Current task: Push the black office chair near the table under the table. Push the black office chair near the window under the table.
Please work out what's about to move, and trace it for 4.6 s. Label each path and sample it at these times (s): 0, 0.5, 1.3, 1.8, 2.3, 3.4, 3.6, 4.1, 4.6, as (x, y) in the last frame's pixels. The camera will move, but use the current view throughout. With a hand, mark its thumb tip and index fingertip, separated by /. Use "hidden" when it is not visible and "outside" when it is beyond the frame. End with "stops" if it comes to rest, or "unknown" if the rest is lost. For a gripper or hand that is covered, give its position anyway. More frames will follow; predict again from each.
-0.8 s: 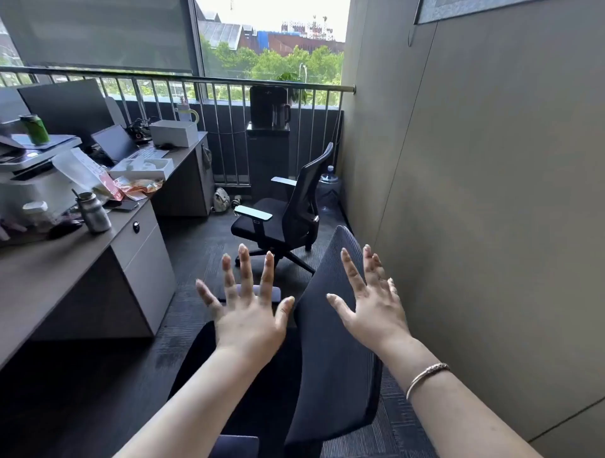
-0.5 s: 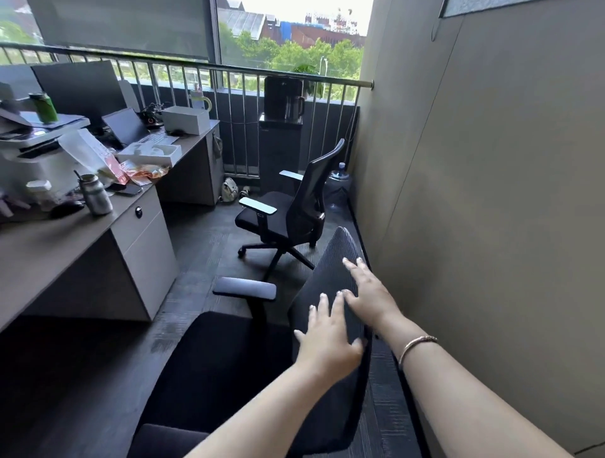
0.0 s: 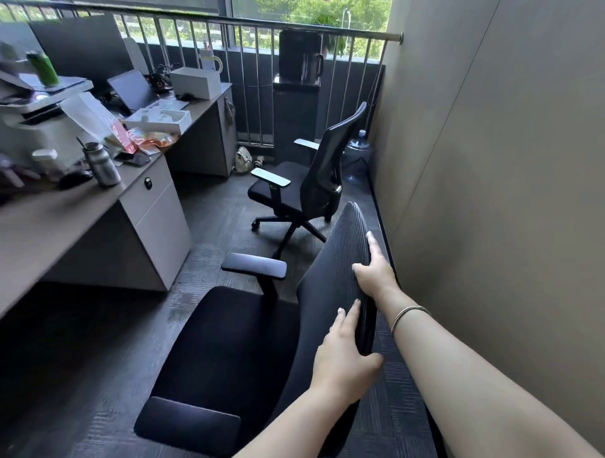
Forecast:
black office chair: (293, 340) (226, 312) (61, 291) outside outside hidden hidden hidden hidden
left hand: (376, 355)/(359, 296) (275, 344)/(281, 284) (81, 321)/(95, 263) outside outside (300, 115)/(290, 88) (325, 106)/(318, 84) (350, 125)/(348, 110) (341, 121)/(340, 106)
right hand: (358, 269)/(367, 232) (294, 260)/(308, 224) (126, 240)/(146, 207) outside/(17, 223) outside (311, 108)/(327, 92) (331, 98)/(345, 84) (357, 101)/(366, 92) (343, 105)/(348, 103)

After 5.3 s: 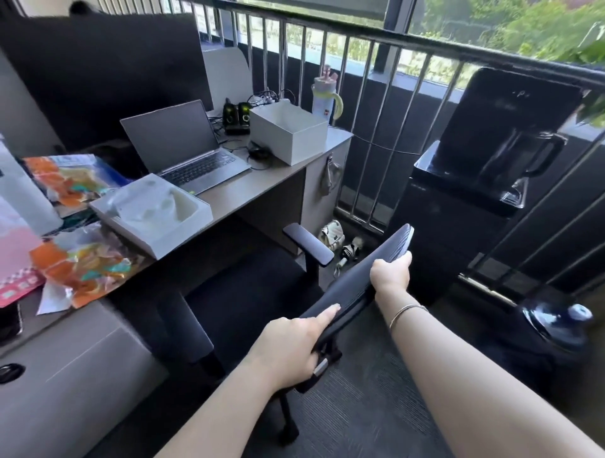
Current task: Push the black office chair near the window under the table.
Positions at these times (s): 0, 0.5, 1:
black office chair: (298, 304) (282, 246) (262, 232)
left hand: (317, 341)/(340, 291) (231, 227)/(252, 194) (215, 198)/(232, 168)
right hand: (381, 264)/(404, 252) (291, 185)/(314, 180) (267, 159)/(291, 159)

